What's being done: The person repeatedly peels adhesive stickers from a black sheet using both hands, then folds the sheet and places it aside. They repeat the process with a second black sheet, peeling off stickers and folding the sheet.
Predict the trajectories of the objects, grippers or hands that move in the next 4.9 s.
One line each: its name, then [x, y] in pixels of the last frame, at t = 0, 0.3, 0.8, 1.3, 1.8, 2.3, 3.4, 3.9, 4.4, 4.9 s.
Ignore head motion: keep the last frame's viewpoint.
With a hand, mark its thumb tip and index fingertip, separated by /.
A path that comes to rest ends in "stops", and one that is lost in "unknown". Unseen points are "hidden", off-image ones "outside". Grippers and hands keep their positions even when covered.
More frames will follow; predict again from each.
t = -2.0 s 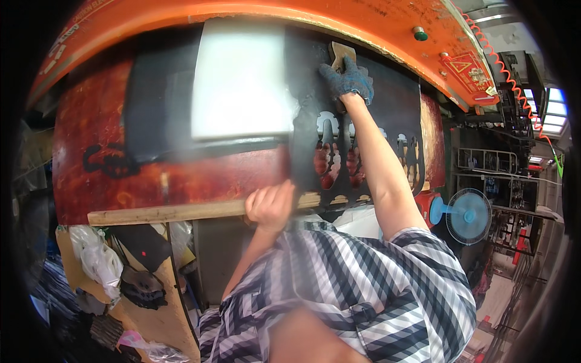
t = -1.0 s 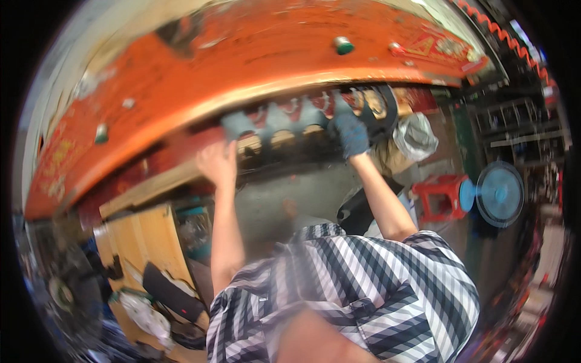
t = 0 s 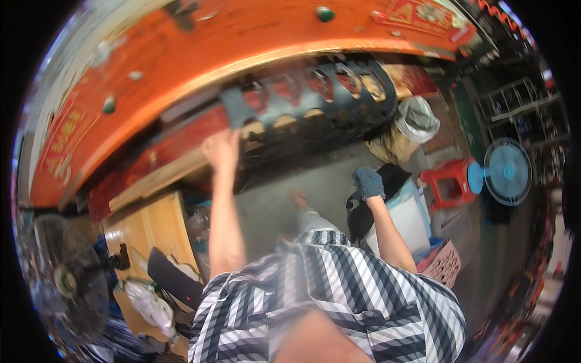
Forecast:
sole-shaped cutting die: [288, 67] [288, 67] [297, 70] [323, 80] [312, 84] [311, 81] hidden hidden [291, 61] [298, 78]
black sheet with cut-outs: [309, 104] [317, 103] [266, 144] [266, 144] [266, 144] [266, 144] [302, 73] [301, 92] [298, 106] [300, 132]
red sliding board with wooden edge: [204, 129] [214, 148] [228, 199] [232, 216] [229, 217] [211, 203] [202, 110] [197, 115] [203, 155] [220, 211]
left hand: [236, 133]/[226, 131] [254, 150]/[248, 152] [277, 202]/[263, 196] [265, 223]/[255, 221] [263, 228]/[254, 226] [252, 207]/[245, 207] [228, 112]/[219, 117] [224, 119]/[215, 123] [236, 163]/[228, 167] [255, 222]/[247, 226]
right hand: [356, 177]/[356, 175] [339, 114]/[335, 118] [260, 94]/[285, 61] [327, 62]/[307, 67] [286, 100]/[304, 77] [291, 69]/[299, 61] [324, 81]/[330, 75] [320, 88]/[327, 80] [332, 118]/[342, 109] [282, 105]/[305, 76]

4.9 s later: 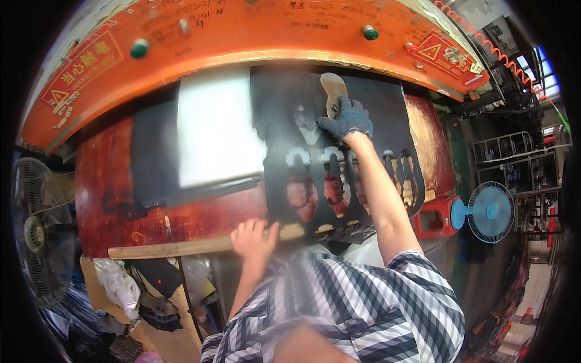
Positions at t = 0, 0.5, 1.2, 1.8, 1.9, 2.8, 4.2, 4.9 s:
sole-shaped cutting die: [336, 98] [334, 120] [356, 113] [360, 115] [359, 114] hidden [367, 144] [355, 179]
black sheet with cut-outs: [331, 147] [321, 154] [325, 157] [318, 157] [318, 157] [326, 177] [336, 188] [328, 217]
red sliding board with wooden edge: [241, 207] [251, 225] [251, 225] [241, 223] [239, 222] [215, 186] [240, 233] [252, 286]
left hand: [275, 223]/[266, 226] [295, 169]/[278, 141] [253, 201]/[250, 193] [258, 237]/[258, 235] [256, 235]/[255, 233] [228, 193]/[228, 192] [267, 247]/[259, 245] [284, 301]/[261, 294]
right hand: [322, 118]/[344, 97] [327, 127]/[338, 106] [344, 129]/[360, 108] [358, 148]/[372, 135] [357, 146]/[371, 133] [375, 164]/[376, 159] [378, 211]/[383, 201] [338, 204]/[361, 174]

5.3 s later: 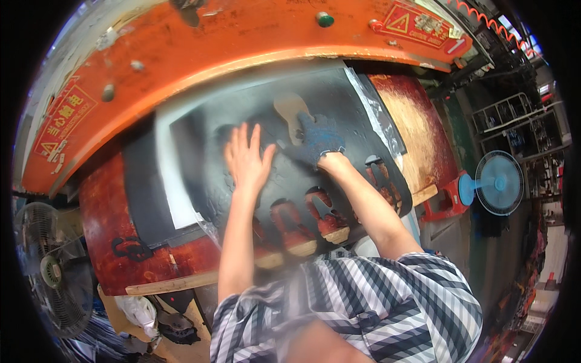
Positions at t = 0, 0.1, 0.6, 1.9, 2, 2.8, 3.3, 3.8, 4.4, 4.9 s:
sole-shaped cutting die: [296, 121] [296, 122] [360, 112] [335, 113] [335, 113] [348, 146] hidden hidden hidden [356, 188]
red sliding board with wooden edge: [211, 250] [211, 250] [211, 250] [213, 246] [213, 247] [215, 248] [214, 258] [201, 245] [228, 282] [246, 309]
left hand: [272, 146]/[256, 125] [273, 145]/[258, 125] [273, 144]/[258, 123] [241, 251]/[234, 252] [241, 251]/[233, 252] [236, 246]/[228, 249] [229, 241]/[224, 248] [222, 231]/[213, 233] [250, 270]/[242, 272] [269, 306]/[261, 310]
right hand: [284, 149]/[301, 116] [288, 145]/[305, 117] [353, 115]/[356, 99] [337, 140]/[351, 125] [337, 140]/[351, 125] [385, 114]/[375, 120] [377, 208]/[377, 202] [363, 248]/[364, 248] [376, 263]/[374, 262] [366, 227]/[378, 200]

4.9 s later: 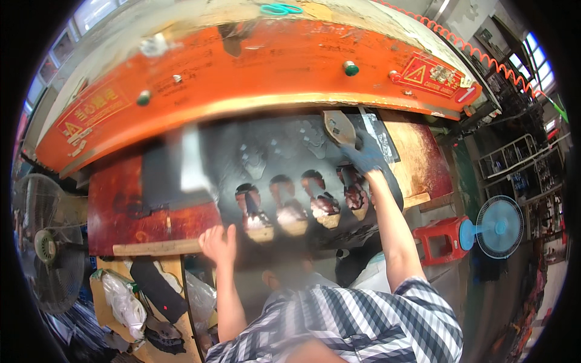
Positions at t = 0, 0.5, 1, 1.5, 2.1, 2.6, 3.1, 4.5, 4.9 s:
sole-shaped cutting die: [340, 129] [347, 155] [394, 167] [401, 169] [402, 162] [405, 163] [421, 169] [340, 141] [336, 136]
black sheet with cut-outs: [295, 177] [293, 198] [294, 206] [295, 196] [310, 193] [332, 185] [375, 179] [384, 183] [384, 183]
red sliding board with wooden edge: [211, 218] [212, 257] [208, 259] [208, 259] [208, 259] [208, 259] [208, 259] [266, 246] [261, 240]
left hand: [233, 226]/[225, 232] [239, 264]/[225, 261] [228, 256]/[211, 251] [296, 223]/[278, 201] [235, 236]/[222, 235] [268, 227]/[263, 215] [340, 183]/[343, 181] [328, 256]/[330, 252] [334, 252]/[327, 247]
right hand: [343, 148]/[357, 135] [341, 181]/[357, 155] [412, 170]/[392, 157] [421, 176]/[404, 155] [427, 164]/[406, 149] [426, 162]/[406, 143] [438, 168]/[421, 150] [331, 155]/[347, 142] [321, 145]/[346, 127]

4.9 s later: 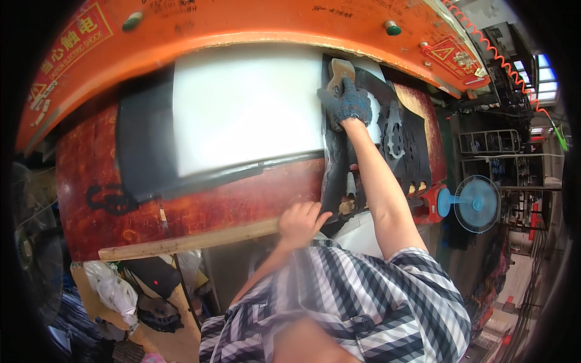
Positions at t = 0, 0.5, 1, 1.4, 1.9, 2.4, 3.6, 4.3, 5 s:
sole-shaped cutting die: [341, 88] [331, 68] [331, 68] [331, 68] [331, 68] [331, 68] [342, 94] [389, 106] [429, 128]
black sheet with cut-outs: [377, 141] [377, 141] [356, 100] [342, 107] [342, 107] [361, 114] [372, 144] [356, 152] [348, 152]
red sliding board with wooden edge: [245, 198] [240, 151] [244, 95] [239, 95] [238, 95] [242, 137] [250, 199] stops
left hand: [326, 212]/[319, 206] [315, 161]/[305, 158] [300, 95]/[290, 92] [301, 90]/[289, 87] [296, 101]/[282, 97] [313, 156]/[301, 150] [325, 187]/[315, 161] [330, 153]/[315, 128] [321, 146]/[314, 122]
right hand: [321, 93]/[349, 79] [380, 74]/[373, 77] [376, 79]/[373, 85] [353, 142]/[350, 147] [355, 144]/[352, 146] [366, 109]/[360, 113] [318, 106]/[342, 88] [409, 105]/[387, 89] [412, 127]/[419, 121]

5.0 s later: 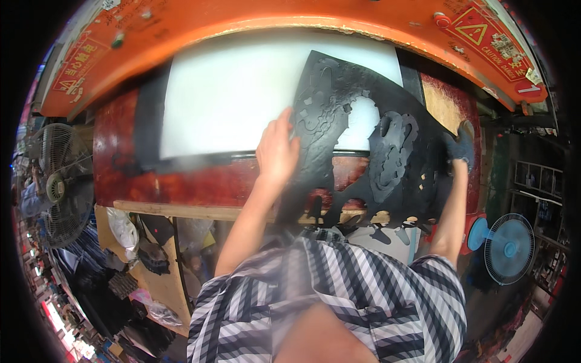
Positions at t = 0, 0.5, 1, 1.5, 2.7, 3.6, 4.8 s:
sole-shaped cutting die: [465, 141] [459, 152] stops
black sheet with cut-outs: [363, 150] [366, 144] [377, 147] [379, 144] [380, 144] [374, 143] [369, 144]
black ornamental cut-out piece: [321, 107] [321, 107] [325, 123] [321, 116] [328, 114] [310, 102] [386, 113]
left hand: [295, 140]/[288, 113] [288, 160]/[287, 157] [308, 149]/[301, 115] [313, 140]/[308, 117] [306, 119]/[316, 122] [307, 125]/[303, 133] [300, 96]/[311, 115]
right hand: [443, 135]/[456, 129] [313, 154]/[318, 121] [314, 155]/[321, 124] [320, 144]/[322, 127] [320, 133]/[316, 134] [331, 108]/[327, 121] [388, 111]/[385, 110]

